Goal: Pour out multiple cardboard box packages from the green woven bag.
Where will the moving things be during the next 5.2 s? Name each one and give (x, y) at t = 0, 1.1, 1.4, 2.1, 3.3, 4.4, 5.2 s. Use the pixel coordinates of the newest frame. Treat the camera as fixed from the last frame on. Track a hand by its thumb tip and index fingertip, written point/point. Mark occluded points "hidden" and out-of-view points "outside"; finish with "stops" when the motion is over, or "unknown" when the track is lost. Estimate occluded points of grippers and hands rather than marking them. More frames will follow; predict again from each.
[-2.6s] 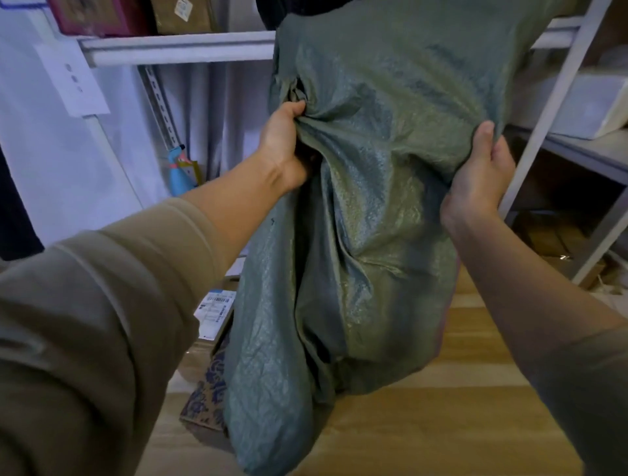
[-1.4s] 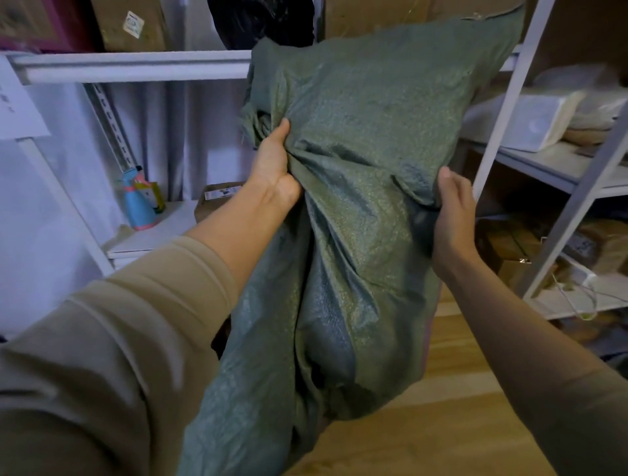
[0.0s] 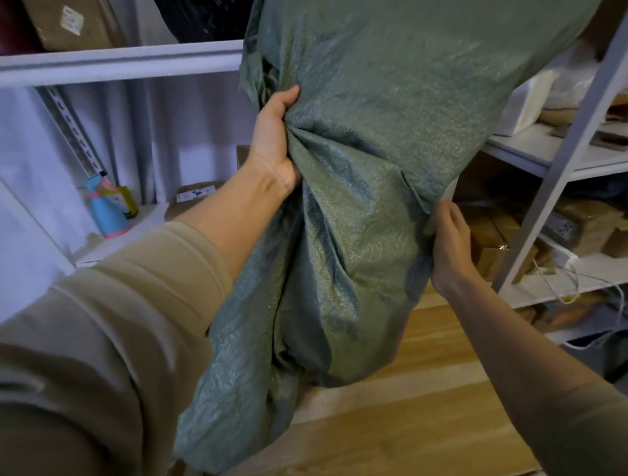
green woven bag: (353, 201) (377, 198) (362, 196) (343, 168) (390, 179) (374, 171) (351, 186)
left hand: (304, 93)/(325, 99) (333, 60)/(349, 66) (322, 48)/(340, 53) (291, 54)/(309, 53) (357, 61)/(379, 60) (334, 75)/(353, 82) (302, 65)/(321, 91)
right hand: (428, 194)/(418, 200) (477, 134)/(462, 147) (467, 127)/(460, 140) (439, 137)/(439, 144) (496, 172)/(469, 192) (486, 174)/(475, 187) (493, 170)/(475, 178)

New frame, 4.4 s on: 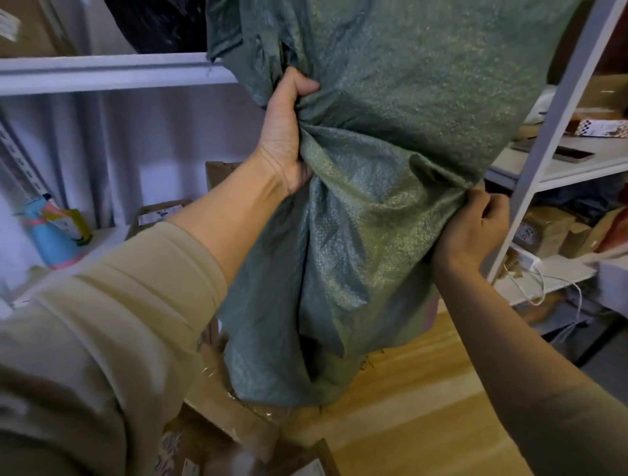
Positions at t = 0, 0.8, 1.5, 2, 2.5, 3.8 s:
green woven bag: (368, 191) (342, 207) (328, 192) (307, 207) (305, 187) (274, 174)
left hand: (323, 91)/(346, 98) (289, 79)/(307, 107) (278, 97)/(283, 99) (249, 95)/(247, 99) (250, 66)/(254, 72) (255, 61)/(228, 76)
right hand: (478, 191)/(470, 205) (485, 187)/(465, 195) (435, 174)/(439, 156) (374, 164)/(360, 165) (368, 107)/(372, 114) (351, 101)/(361, 113)

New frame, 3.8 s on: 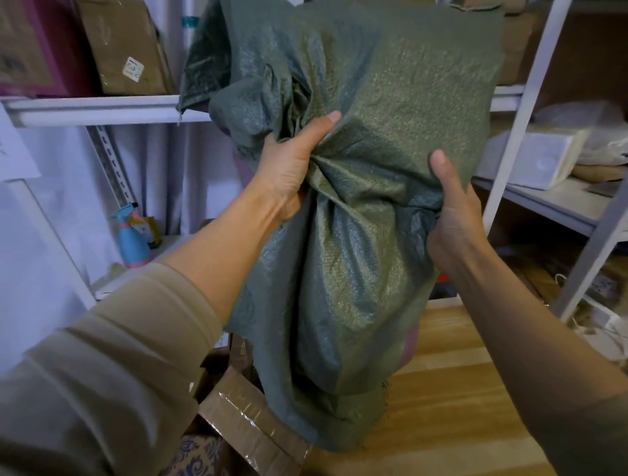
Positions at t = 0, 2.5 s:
green woven bag: (343, 206) (329, 261)
left hand: (345, 111)/(311, 118) (209, 229)/(253, 242)
right hand: (430, 148)/(431, 154) (414, 219)/(405, 215)

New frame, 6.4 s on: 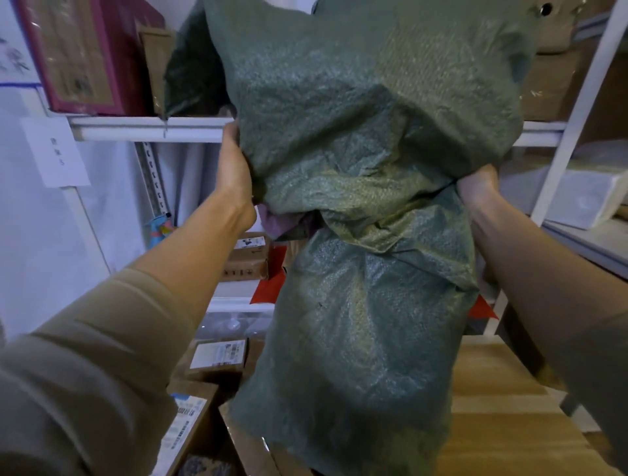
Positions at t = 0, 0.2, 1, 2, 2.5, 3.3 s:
green woven bag: (363, 221) (357, 219) (361, 211) (367, 229) (362, 213) (357, 205)
left hand: (240, 118)/(272, 135) (246, 137)/(264, 143) (214, 128)/(219, 127) (237, 112)/(255, 137) (204, 116)/(202, 108) (204, 107)/(207, 97)

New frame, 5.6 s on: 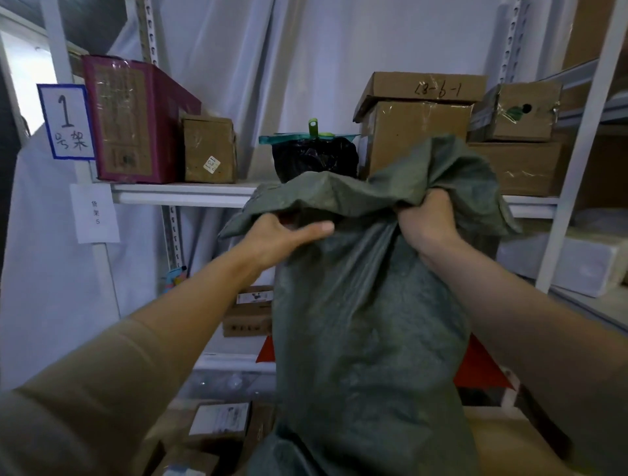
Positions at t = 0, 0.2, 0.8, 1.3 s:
green woven bag: (368, 309) (360, 310) (361, 316) (356, 330)
left hand: (328, 226)/(313, 206) (372, 273)/(338, 243) (329, 213)/(324, 220) (367, 222)/(323, 235)
right hand: (391, 196)/(390, 193) (365, 194)/(365, 192) (336, 283)/(352, 244) (344, 258)/(344, 259)

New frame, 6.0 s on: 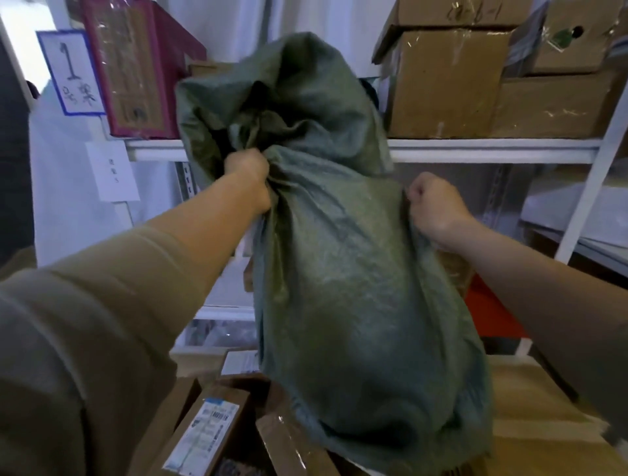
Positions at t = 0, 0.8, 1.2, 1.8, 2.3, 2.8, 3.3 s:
green woven bag: (348, 265) (339, 263) (335, 244) (336, 285) (334, 279) (327, 246) (314, 242)
left hand: (263, 154)/(270, 154) (247, 145)/(256, 150) (265, 114)/(275, 129) (337, 214)/(321, 200) (301, 188)/(302, 187) (285, 148)/(275, 149) (281, 146)/(269, 144)
right hand: (419, 191)/(412, 197) (379, 172)/(380, 189) (340, 208)/(338, 215) (327, 168)/(314, 174) (360, 268)/(360, 257) (373, 216)/(374, 223) (368, 215)/(369, 224)

